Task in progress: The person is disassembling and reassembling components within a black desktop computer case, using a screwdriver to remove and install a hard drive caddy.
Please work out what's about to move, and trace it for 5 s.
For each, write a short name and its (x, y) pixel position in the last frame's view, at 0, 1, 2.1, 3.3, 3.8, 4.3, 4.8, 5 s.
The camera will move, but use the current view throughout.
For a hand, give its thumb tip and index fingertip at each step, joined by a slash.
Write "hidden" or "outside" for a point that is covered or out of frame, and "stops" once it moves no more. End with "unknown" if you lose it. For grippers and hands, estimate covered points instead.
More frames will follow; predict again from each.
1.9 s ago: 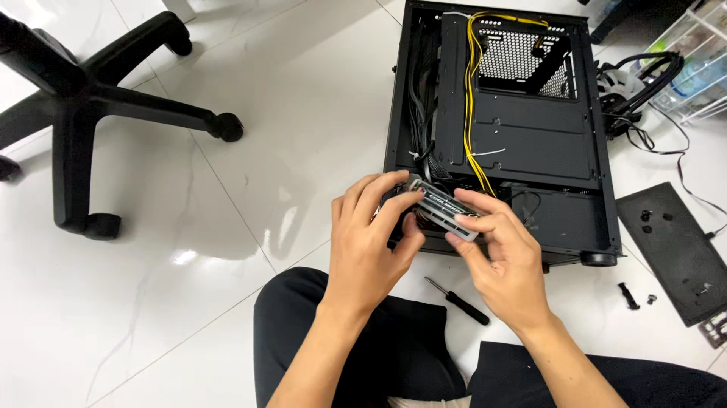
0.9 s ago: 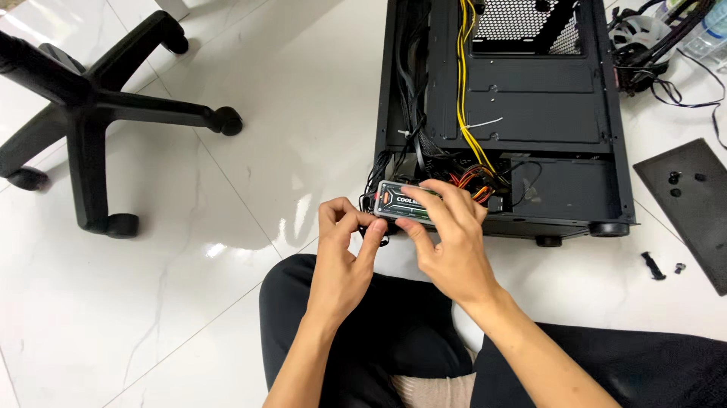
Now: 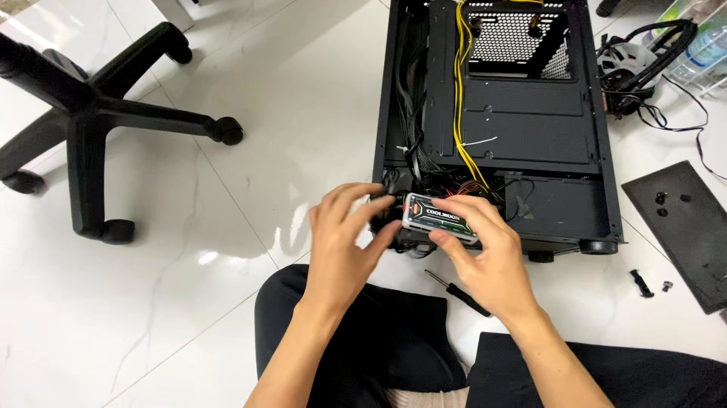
grey Coolmoon fan controller hub: (441, 219) (446, 218) (467, 216) (477, 179) (540, 171) (502, 181) (505, 188) (506, 188)
bundle of thin black fan cables: (389, 215) (400, 227) (396, 226) (435, 212) (429, 194) (448, 215) (455, 220) (450, 222)
black cable with red connector: hidden (406, 203) (357, 199) hidden hidden hidden hidden hidden
left hand: (395, 220)/(384, 203) (392, 211)/(407, 204) (333, 196)/(349, 191) (448, 178)/(450, 184) (433, 166)/(430, 174) (475, 188)/(470, 186) (463, 192)/(450, 208) (460, 190)/(446, 207)
right hand: (430, 232)/(432, 202) (449, 230)/(445, 208) (456, 228)/(453, 208) (466, 158)/(466, 156) (525, 142)/(525, 140) (491, 152)/(489, 150) stops

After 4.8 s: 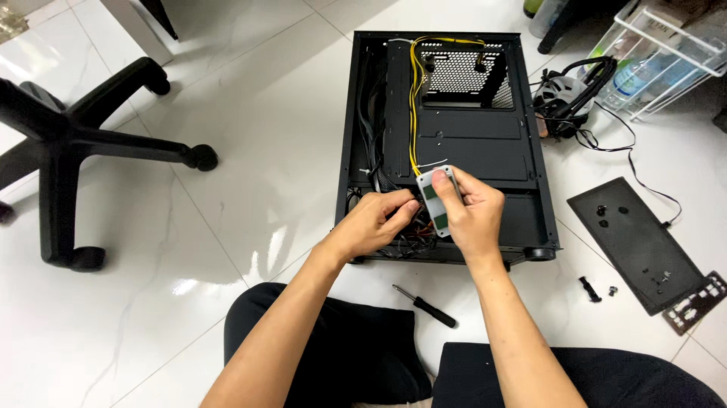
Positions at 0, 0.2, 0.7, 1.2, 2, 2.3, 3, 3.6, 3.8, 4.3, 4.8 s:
grey Coolmoon fan controller hub: (440, 199) (438, 199) (435, 186) (532, 139) (563, 263) stops
bundle of thin black fan cables: (409, 232) (404, 234) (401, 231) (399, 231) (278, 217) (292, 246) (338, 249) (292, 167) (313, 180) (348, 254) (348, 254)
black cable with red connector: hidden hidden hidden hidden (342, 217) (342, 217) (342, 217) (342, 217) (342, 217) (471, 217) (507, 195)
bundle of red, yellow and orange power cables: (425, 230) (425, 230) (425, 230) (425, 230) (425, 230) (425, 230) (425, 230) (425, 230) (425, 230) (425, 230) (405, 213)
left hand: (413, 206)/(404, 221) (411, 205)/(400, 221) (410, 200)/(405, 219) (409, 209)/(414, 221) (236, 179)/(236, 191) (240, 216)/(247, 221) (367, 265)/(356, 258) (295, 153)/(278, 157) (318, 168)/(302, 177) (305, 151)/(303, 153) (359, 206)/(367, 206)
right hand: (435, 178)/(435, 171) (436, 174)/(435, 167) (423, 163)/(424, 155) (501, 131)/(497, 130) (549, 237)/(557, 235) (570, 239)/(562, 236) (585, 186)/(578, 176) (497, 214)/(488, 207) (442, 230)/(434, 224) (415, 229)/(414, 206) (495, 179)/(493, 184)

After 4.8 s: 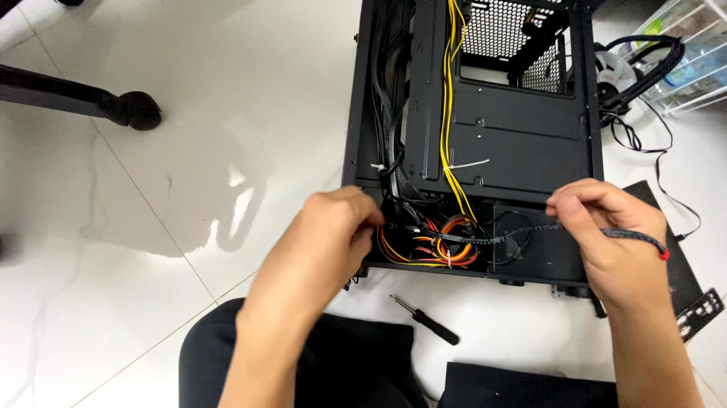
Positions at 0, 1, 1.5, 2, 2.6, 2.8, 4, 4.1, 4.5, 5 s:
black cable with red connector: (579, 231) (565, 246) (565, 236) (562, 233) (416, 133) stops
bundle of red, yellow and orange power cables: (437, 246) (423, 236) (423, 234) (439, 235) (473, 167) (492, 156) (442, 187) stops
left hand: (371, 229)/(383, 231) (375, 222)/(392, 225) (403, 234)/(403, 225) (422, 215)/(446, 186) (494, 97)/(493, 118) (462, 121)/(462, 70) (386, 218)/(380, 234) (385, 215)/(377, 231) (397, 220)/(389, 227) (402, 229)/(400, 233)
right hand: (554, 198)/(548, 203) (542, 206)/(542, 223) (545, 203)/(539, 224) (544, 201)/(537, 221) (480, 239)/(501, 197) (548, 173)/(531, 199) (479, 236)/(449, 223) stops

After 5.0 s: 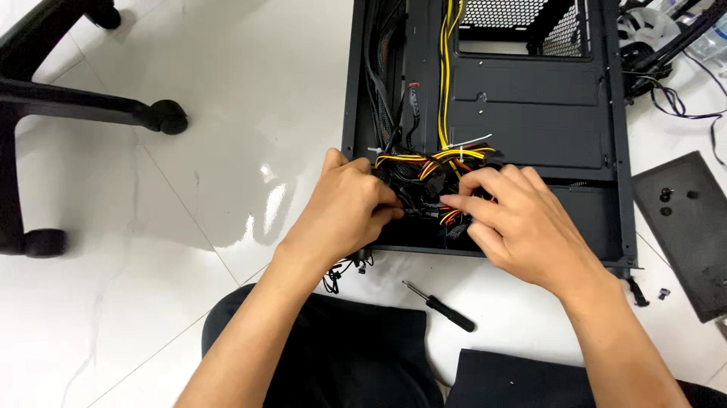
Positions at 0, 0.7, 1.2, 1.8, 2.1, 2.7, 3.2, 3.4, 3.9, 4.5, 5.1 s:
black-handled screwdriver: (441, 307) (441, 307) (438, 308) (432, 312) (421, 303) (444, 310) (450, 356) stops
bundle of red, yellow and orange power cables: (441, 168) (446, 175) (457, 204) (457, 204) (457, 204) (457, 204) (457, 204) (457, 204) (457, 204) (476, 197) (463, 224)
left hand: (399, 213)/(397, 217) (390, 215)/(389, 223) (309, 171)/(334, 158) (294, 172)/(307, 157) (280, 168)/(296, 154) (390, 222)/(401, 211) (388, 209)/(377, 200) (393, 213)/(385, 204) (394, 201)/(384, 194) (399, 207)/(385, 202) (376, 164)/(385, 142)
right hand: (476, 215)/(442, 203) (475, 218)/(471, 212) (448, 319)/(458, 302) (436, 331)/(447, 324) (419, 326)/(415, 319) (449, 327)/(453, 303) (461, 309)/(483, 289) (460, 306)/(511, 263) (451, 306)/(502, 254) (454, 232)/(470, 236) (476, 236)/(480, 232)

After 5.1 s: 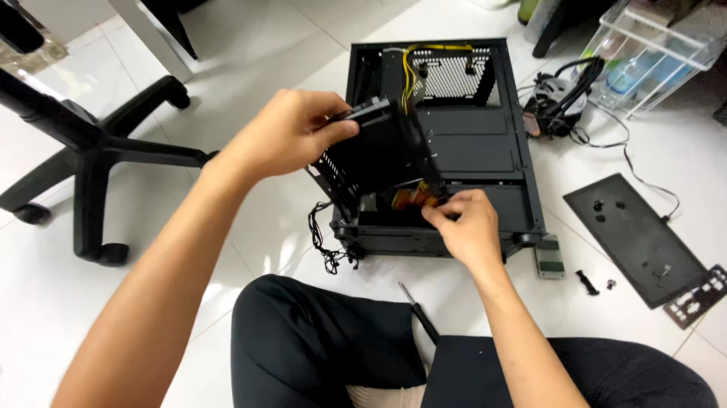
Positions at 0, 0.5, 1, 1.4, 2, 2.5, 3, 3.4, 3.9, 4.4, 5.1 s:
black metal hard drive caddy: (373, 155) (436, 274) (460, 303) (450, 307) (447, 316) (442, 318) (440, 319) (424, 327) (421, 333) (423, 327) (425, 317)
bundle of red, yellow and orange power cables: (416, 196) (389, 203) stops
left hand: (349, 135)/(354, 127) (399, 252)/(407, 253) (407, 278)/(426, 282) (405, 283)/(424, 282) (398, 292)/(419, 285) (389, 289)/(423, 296) (388, 284)/(430, 299) (394, 279)/(437, 298) (375, 274)/(406, 286) (379, 271)/(433, 290) (366, 269)/(429, 289)
right hand: (430, 211)/(435, 212) (484, 303)/(470, 266) (509, 324)/(487, 283) (498, 329)/(476, 289) (490, 335)/(473, 299) (484, 325)/(465, 296) (472, 317)/(460, 292) (458, 316)/(456, 296) (459, 316)/(458, 292) (462, 314)/(462, 289) (461, 309)/(462, 286)

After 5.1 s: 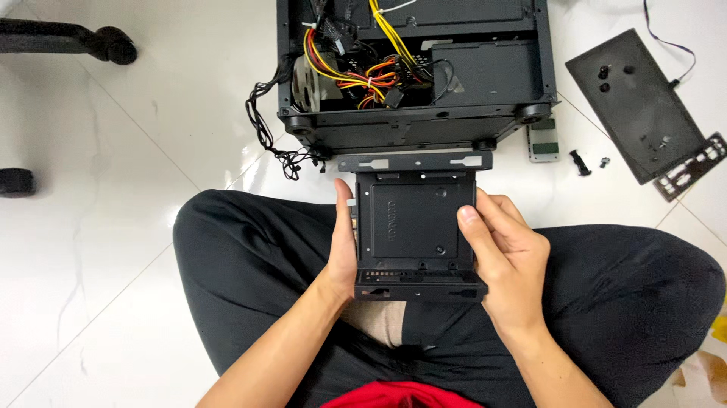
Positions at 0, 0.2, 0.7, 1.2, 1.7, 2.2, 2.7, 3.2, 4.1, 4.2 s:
black metal hard drive caddy: (417, 227) (416, 227) (415, 233) (412, 236) (417, 227) (416, 226) (415, 228) (425, 215) (469, 199) (468, 192)
left hand: (337, 175)/(419, 192) (338, 180)/(414, 195) (342, 177)/(422, 196) (338, 175)/(427, 195) (353, 177)/(415, 192) (353, 174)/(414, 196) (355, 177)/(415, 199) (356, 172)/(432, 198) (464, 193)/(452, 195) (476, 187)/(445, 190)
right hand: (463, 213)/(464, 185) (464, 213)/(465, 185) (455, 217)/(450, 192) (452, 218)/(448, 196) (455, 215)/(454, 188) (458, 214)/(459, 187) (454, 216)/(453, 190) (471, 206)/(475, 175) (464, 90)/(443, 74) (431, 83)/(398, 53)

